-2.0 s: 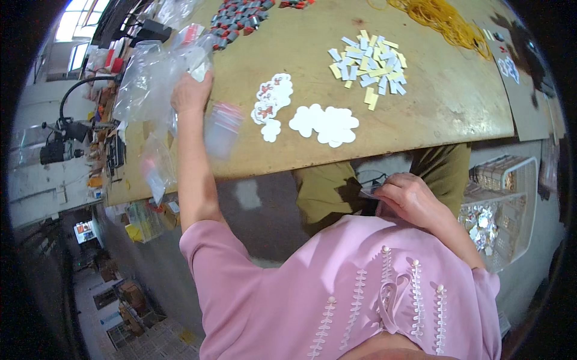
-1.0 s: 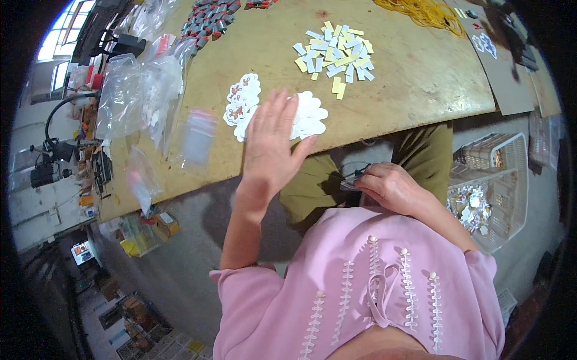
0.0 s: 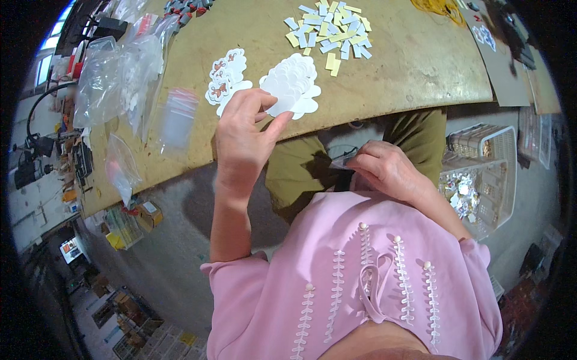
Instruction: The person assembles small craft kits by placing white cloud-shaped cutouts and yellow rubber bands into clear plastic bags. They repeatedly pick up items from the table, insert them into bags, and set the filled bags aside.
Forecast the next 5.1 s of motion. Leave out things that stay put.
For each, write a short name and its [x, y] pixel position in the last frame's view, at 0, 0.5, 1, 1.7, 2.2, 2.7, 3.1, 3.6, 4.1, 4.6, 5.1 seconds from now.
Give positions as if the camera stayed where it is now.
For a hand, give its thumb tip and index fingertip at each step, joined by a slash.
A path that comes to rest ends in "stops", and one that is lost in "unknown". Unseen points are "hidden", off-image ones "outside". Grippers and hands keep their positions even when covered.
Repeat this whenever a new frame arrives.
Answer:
small clear zip bag: [343, 162] [344, 157] [343, 145] [338, 140] [340, 158] stops
large white cloud-shaped cutout: [279, 97] [278, 96] [239, 96] [330, 154] [337, 163] [340, 165] hidden hidden hidden hidden hidden
left hand: [286, 117]/[273, 100] [266, 115]/[266, 105] [228, 113]/[227, 105] [306, 162]/[309, 155] [323, 168]/[327, 165] [324, 171]/[321, 167] [229, 98]/[214, 85] [224, 93]/[219, 85] stops
right hand: [357, 172]/[356, 166] [360, 167]/[357, 161] [361, 161]/[357, 153] [355, 170]/[350, 159] [351, 177]/[342, 168] [351, 178]/[346, 170] [360, 166]/[356, 159] stops

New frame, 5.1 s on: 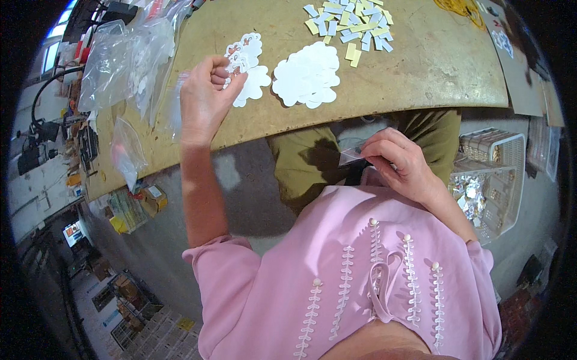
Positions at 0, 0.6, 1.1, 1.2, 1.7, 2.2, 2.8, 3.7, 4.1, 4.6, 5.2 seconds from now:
small clear zip bag: [352, 155] [351, 155] [352, 154] [356, 148] [354, 140] [354, 151] [366, 153] [373, 146] [383, 138] [385, 134] [384, 126]
large white cloud-shaped cutout: hidden hidden hidden hidden [352, 145] [351, 155] [366, 154] hidden hidden hidden hidden
small yellow adhesive strips: [352, 55] [352, 55] [352, 55] [352, 55] [352, 55] [352, 55] [352, 55] [352, 55] [352, 55] [358, 65] [392, 97]
left hand: [238, 75]/[229, 70] [231, 68]/[228, 65] [229, 69]/[226, 64] [223, 69]/[221, 64] [293, 139]/[287, 133] [332, 165]/[338, 148] [349, 171]/[348, 163] [363, 159]/[362, 148] [344, 61]/[337, 49] [345, 67]/[339, 61] [376, 102]/[376, 92]
right hand: [371, 160]/[369, 154] [369, 161]/[368, 153] [373, 160]/[371, 154] [375, 160]/[373, 154] [370, 172]/[369, 159] [370, 179]/[368, 163] [386, 158]/[384, 150] [385, 170]/[385, 157] [398, 158]/[399, 147] [396, 149]/[401, 144] [399, 151]/[401, 139]

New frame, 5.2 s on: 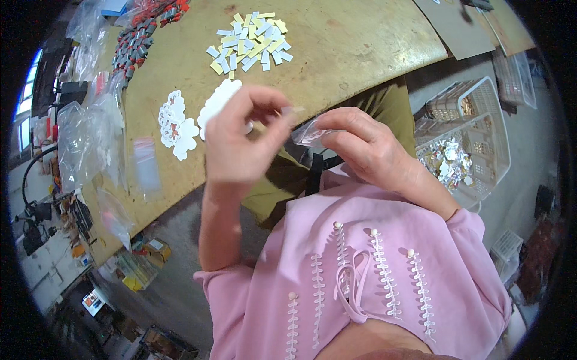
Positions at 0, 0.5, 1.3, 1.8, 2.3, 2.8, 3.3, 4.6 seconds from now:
small clear zip bag: [308, 134] [299, 138] [316, 143] [316, 124] [329, 128] [339, 102] [347, 112] [358, 108]
small yellow adhesive strips: [291, 110] [296, 136] hidden hidden hidden hidden hidden hidden
grey and red plastic part: hidden hidden hidden [304, 120] [335, 125] [348, 101] [353, 110] [359, 105]
grey and red plastic part: hidden hidden hidden hidden hidden [323, 4] [383, 33] [231, 7]
left hand: [288, 116]/[284, 107] [270, 150]/[265, 143] [151, 61]/[144, 55] [294, 126]/[306, 99] [194, 17]/[190, 11] [295, 44]/[291, 32] [354, 49]/[367, 38] outside
right hand: [333, 152]/[330, 140] [331, 153]/[320, 144] [342, 152]/[328, 143] [328, 141]/[323, 127] [350, 143]/[344, 135] [359, 121]/[357, 111] [364, 131]/[359, 118] [368, 122]/[367, 112]

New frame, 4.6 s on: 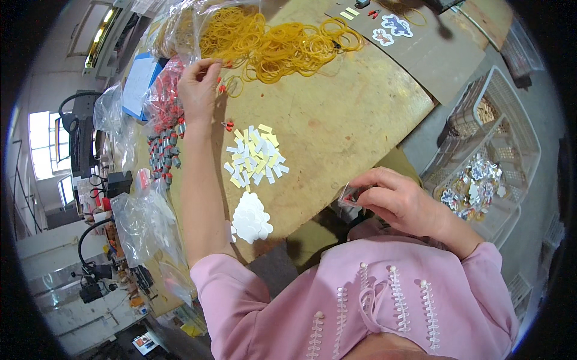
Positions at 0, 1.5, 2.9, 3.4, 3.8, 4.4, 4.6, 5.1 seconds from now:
small clear zip bag: [351, 199] [318, 225] [314, 241] [317, 238] [317, 237] [432, 147] hidden hidden
grey and red plastic part: [352, 196] [319, 223] hidden hidden hidden hidden hidden hidden
small bunch of yellow rubber bands: [231, 79] [300, 206] [314, 241] [317, 242] hidden hidden hidden hidden
left hand: [220, 65]/[217, 62] [284, 211]/[281, 198] [312, 255]/[297, 234] [306, 239]/[305, 239] [318, 233]/[312, 233] [247, 240]/[246, 240] [208, 243]/[199, 242] [208, 244]/[205, 245]
right hand: [362, 209]/[359, 202] [332, 233]/[328, 229] [328, 241]/[322, 241] [325, 227]/[324, 222] [326, 231]/[323, 227] [431, 134]/[429, 138] [459, 142]/[461, 144] [416, 153]/[417, 149]

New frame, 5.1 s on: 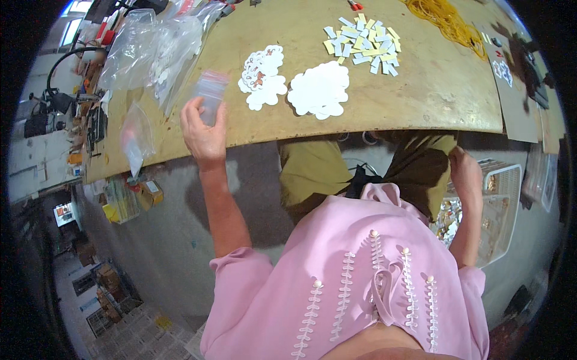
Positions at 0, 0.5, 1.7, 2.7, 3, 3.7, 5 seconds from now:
small clear zip bag: [207, 101] [270, 115] [370, 154] [358, 176] [360, 166] [356, 154] [348, 168]
large white cloud-shaped cutout: hidden hidden hidden [308, 97] [309, 100] [354, 150] [348, 170]
left hand: [213, 104]/[209, 103] [277, 138]/[279, 134] [356, 153]/[356, 151] [298, 117]/[301, 95] [289, 104]/[298, 91] [335, 151]/[340, 140] [265, 90]/[255, 76]
right hand: [452, 158]/[452, 156] [365, 167]/[362, 168] [368, 159]/[372, 177] [378, 191]/[371, 179] [377, 183]/[372, 173] [366, 174]/[361, 159] [370, 179]/[361, 171]

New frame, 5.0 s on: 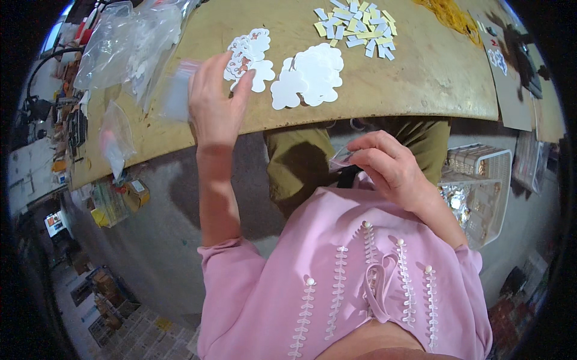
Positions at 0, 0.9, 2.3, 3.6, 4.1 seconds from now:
small clear zip bag: [343, 157] [355, 148] [372, 130] [382, 131] [398, 113]
large white cloud-shaped cutout: [343, 159] hidden [372, 131] [382, 132] [395, 120]
small printed cloud-shaped cutout: [236, 65] [355, 145] hidden hidden hidden
left hand: [250, 77]/[239, 62] [337, 149]/[346, 138] [258, 10]/outside outside outside
right hand: [366, 168]/[357, 159] [361, 168]/[354, 155] [386, 147]/[387, 139] [396, 143]/[397, 138] [418, 112]/[413, 109]

